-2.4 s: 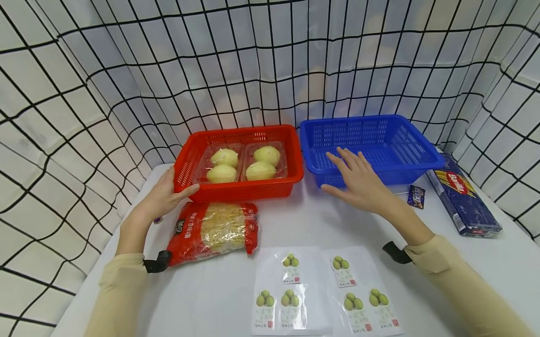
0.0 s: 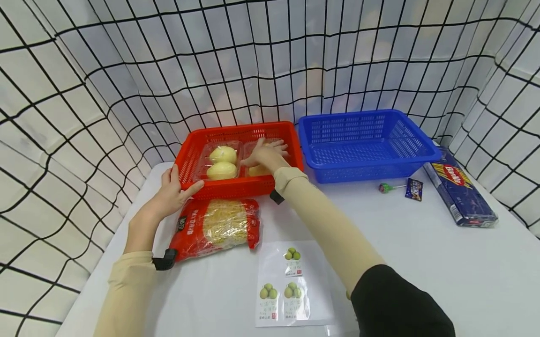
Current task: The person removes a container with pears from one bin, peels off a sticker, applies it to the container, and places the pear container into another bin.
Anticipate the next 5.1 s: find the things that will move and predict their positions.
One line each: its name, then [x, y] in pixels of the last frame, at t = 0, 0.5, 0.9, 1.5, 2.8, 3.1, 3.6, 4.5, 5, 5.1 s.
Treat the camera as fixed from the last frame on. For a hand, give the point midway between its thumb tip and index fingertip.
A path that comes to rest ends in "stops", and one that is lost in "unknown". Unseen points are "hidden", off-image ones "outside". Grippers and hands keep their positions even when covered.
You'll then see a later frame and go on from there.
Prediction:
clear plastic container of pears: [259, 162] [258, 162] [258, 162] [259, 158] [306, 159] [328, 176] [336, 203] [326, 213] stops
right hand: [243, 149] [244, 150] [242, 150] [240, 145] [287, 147] [308, 163] [313, 190] [307, 210] stops

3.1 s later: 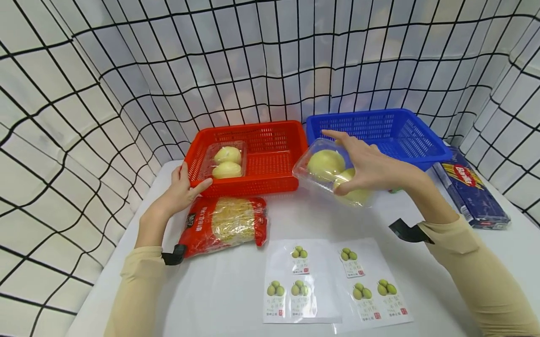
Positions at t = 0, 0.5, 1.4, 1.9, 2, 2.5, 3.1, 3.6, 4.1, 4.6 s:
clear plastic container of pears: [336, 175] [343, 202] [333, 212] [333, 213] [334, 213] [335, 212] [334, 211] stops
left hand: [188, 170] [189, 170] [189, 170] [190, 170] [190, 170] [190, 171] [261, 227] [272, 254] [272, 270] [273, 270]
right hand: [316, 162] [320, 189] [315, 209] [316, 211] [317, 211] [315, 210] [314, 210] [301, 215] [285, 257] [287, 261]

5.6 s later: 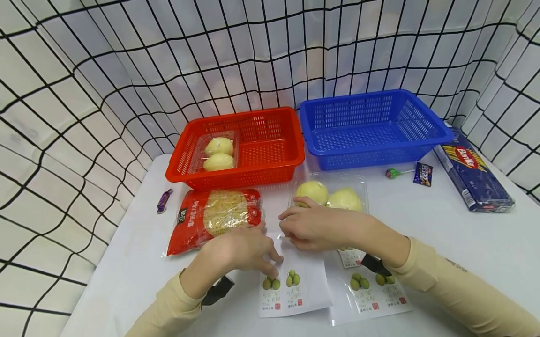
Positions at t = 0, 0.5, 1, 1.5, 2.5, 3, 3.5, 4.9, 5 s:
white pear label sticker: hidden hidden hidden [285, 226] [285, 224] [291, 209] [321, 177] [304, 198] [304, 199]
left hand: [269, 271] [270, 274] [269, 273] [269, 272] [268, 271] [269, 271] [273, 264] [284, 210] [285, 211]
right hand: [283, 238] [282, 234] [282, 230] [282, 226] [284, 221] [286, 207] [313, 178] [297, 207] [297, 208]

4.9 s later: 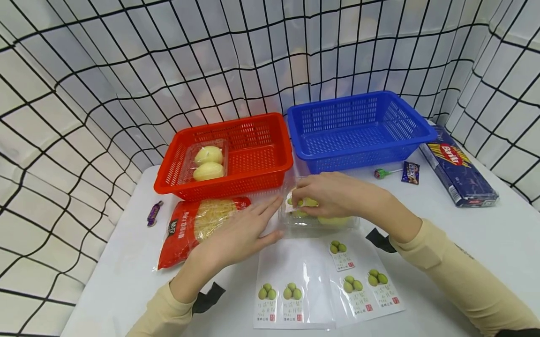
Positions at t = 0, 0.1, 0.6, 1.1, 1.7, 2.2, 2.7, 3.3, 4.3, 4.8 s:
clear plastic container of pears: [321, 208] [321, 208] [321, 208] [321, 208] [321, 208] [321, 208] [321, 208] [321, 211] [340, 185] [342, 160]
left hand: [274, 216] [275, 217] [279, 225] [279, 226] [278, 225] [273, 222] [261, 203] [242, 195] [235, 193] unknown
right hand: [287, 211] [287, 213] [285, 210] [289, 207] [293, 199] [291, 201] [293, 203] [291, 207] [315, 177] [325, 149]

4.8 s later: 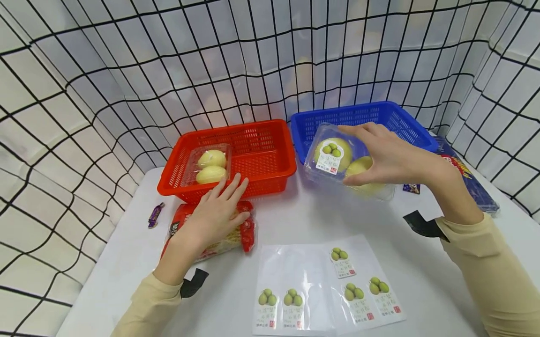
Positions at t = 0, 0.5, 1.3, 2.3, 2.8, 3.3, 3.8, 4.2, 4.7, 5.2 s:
clear plastic container of pears: [348, 165] [345, 137] [326, 139] [323, 147] stops
right hand: [330, 155] [328, 112] [308, 122] [306, 134] [304, 136] [298, 137] [298, 135] [301, 133] [292, 134] [291, 134]

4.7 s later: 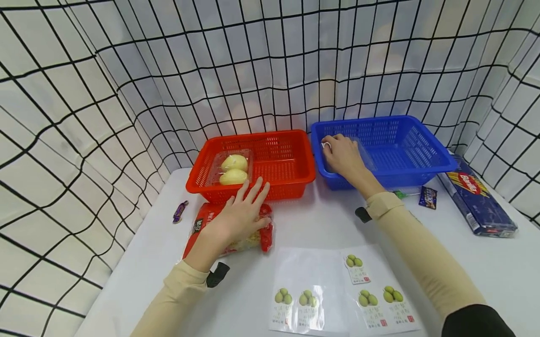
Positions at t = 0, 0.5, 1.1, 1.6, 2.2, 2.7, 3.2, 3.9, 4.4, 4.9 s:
clear plastic container of pears: [233, 169] [233, 169] [233, 169] [233, 169] [233, 169] [233, 169] [235, 169] [238, 167] [238, 150] [276, 158]
left hand: [260, 202] [241, 185] [198, 178] stops
right hand: [314, 143] [312, 143] [311, 144] [272, 142] [218, 150] [206, 161] [213, 164] [221, 160] [219, 138] [259, 148]

